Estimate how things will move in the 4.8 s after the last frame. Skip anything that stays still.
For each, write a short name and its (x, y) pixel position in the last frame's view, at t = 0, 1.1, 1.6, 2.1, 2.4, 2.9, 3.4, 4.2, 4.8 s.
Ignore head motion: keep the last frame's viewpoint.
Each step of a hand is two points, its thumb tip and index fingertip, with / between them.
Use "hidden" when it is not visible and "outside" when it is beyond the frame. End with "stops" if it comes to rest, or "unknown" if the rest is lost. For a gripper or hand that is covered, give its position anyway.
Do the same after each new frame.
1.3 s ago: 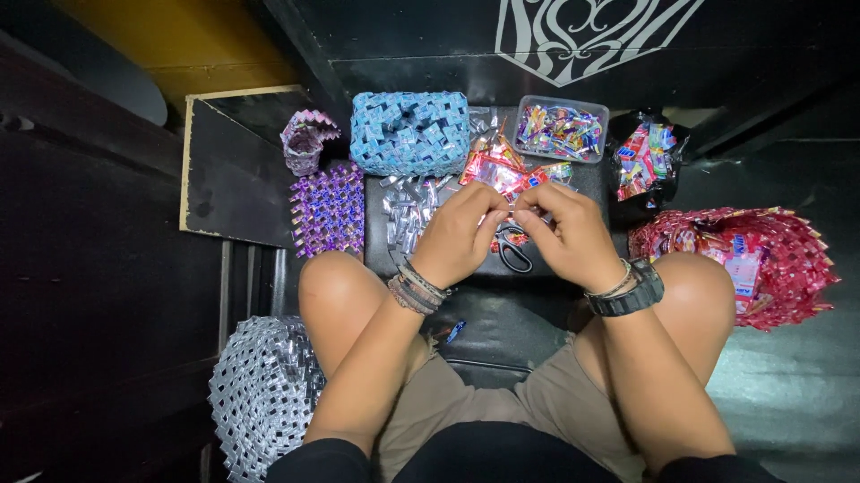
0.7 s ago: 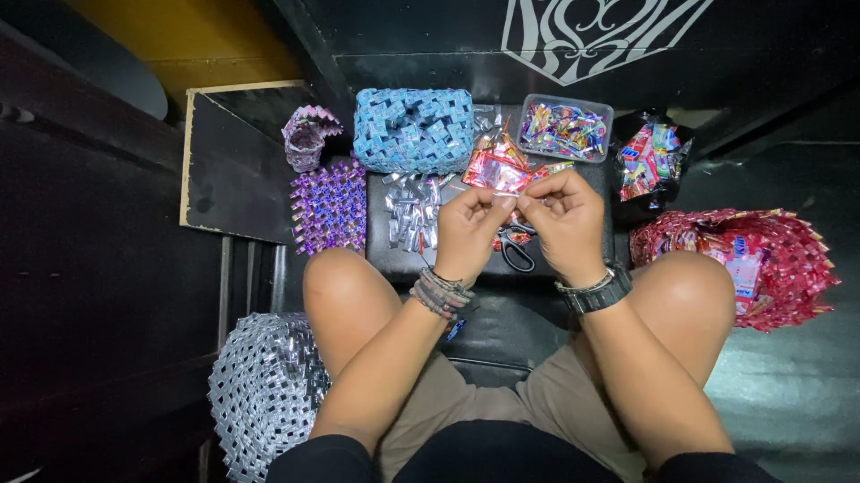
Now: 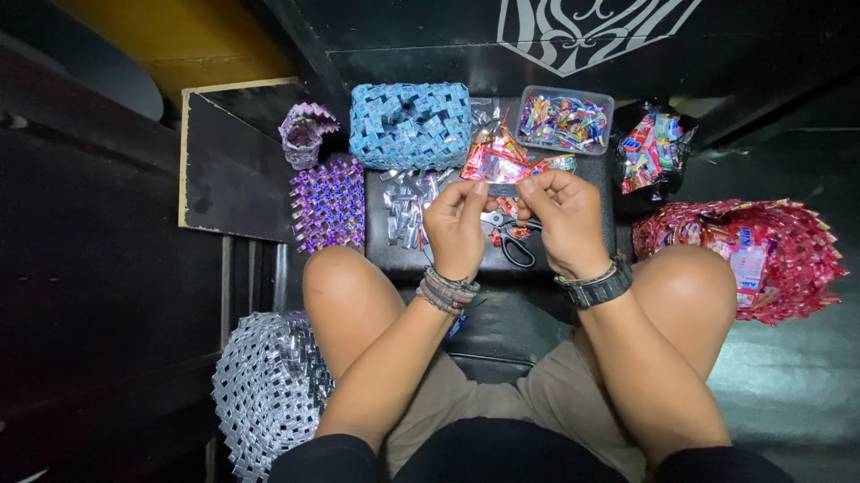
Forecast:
small silver foil wrapper strip: (501, 189) (506, 188) (500, 190) (507, 188) (507, 200) (508, 209) (509, 209) (511, 198) (511, 195)
left hand: (479, 184)/(486, 184) (506, 185)/(501, 183) (487, 188)/(490, 185) (501, 193)/(500, 174) (504, 201)/(505, 191) (500, 214)/(501, 204) (501, 216)/(502, 211) (503, 202)/(506, 197) (490, 193)/(494, 197)
right hand: (525, 180)/(523, 188) (513, 204)/(519, 167) (504, 194)/(503, 194) (521, 196)/(518, 193) (512, 203)/(512, 186) (519, 211)/(517, 199) (516, 214)/(516, 213) (519, 197)/(529, 183) (537, 188)/(537, 168)

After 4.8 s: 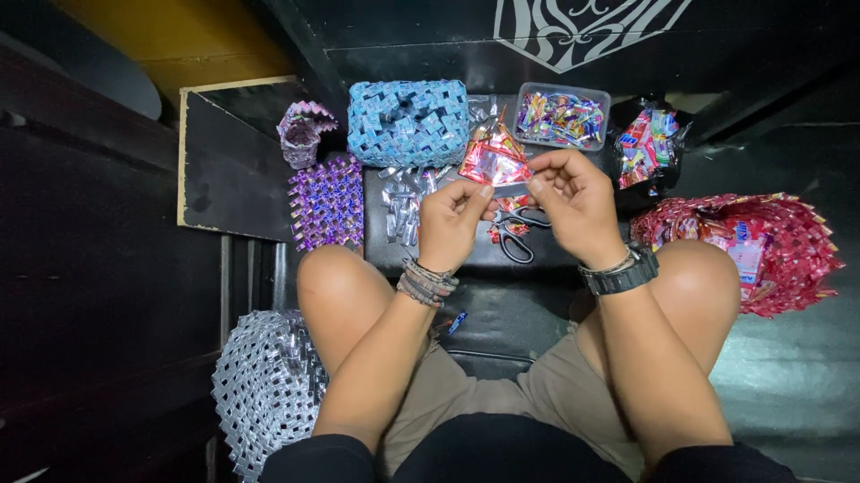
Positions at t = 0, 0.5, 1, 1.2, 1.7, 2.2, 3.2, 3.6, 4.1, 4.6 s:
small silver foil wrapper strip: (509, 189) (511, 175) (511, 191) (508, 195) (506, 200) (511, 200) (499, 191) (479, 200) (458, 217) (460, 228)
left hand: (489, 187)/(493, 192) (522, 208)/(520, 190) (505, 197)/(504, 183) (504, 199)/(501, 183) (498, 203)/(500, 197) (502, 202)/(503, 202) (481, 189)/(480, 187) (461, 199)/(461, 197) (446, 216)/(447, 213) (324, 165)/(341, 166)
right hand: (536, 182)/(535, 162) (523, 189)/(523, 164) (521, 193)/(525, 165) (514, 201)/(517, 180) (516, 204)/(514, 193) (516, 202)/(520, 206) (517, 188)/(521, 169) (499, 181)/(483, 190) (464, 225)/(462, 206) (475, 236)/(475, 228)

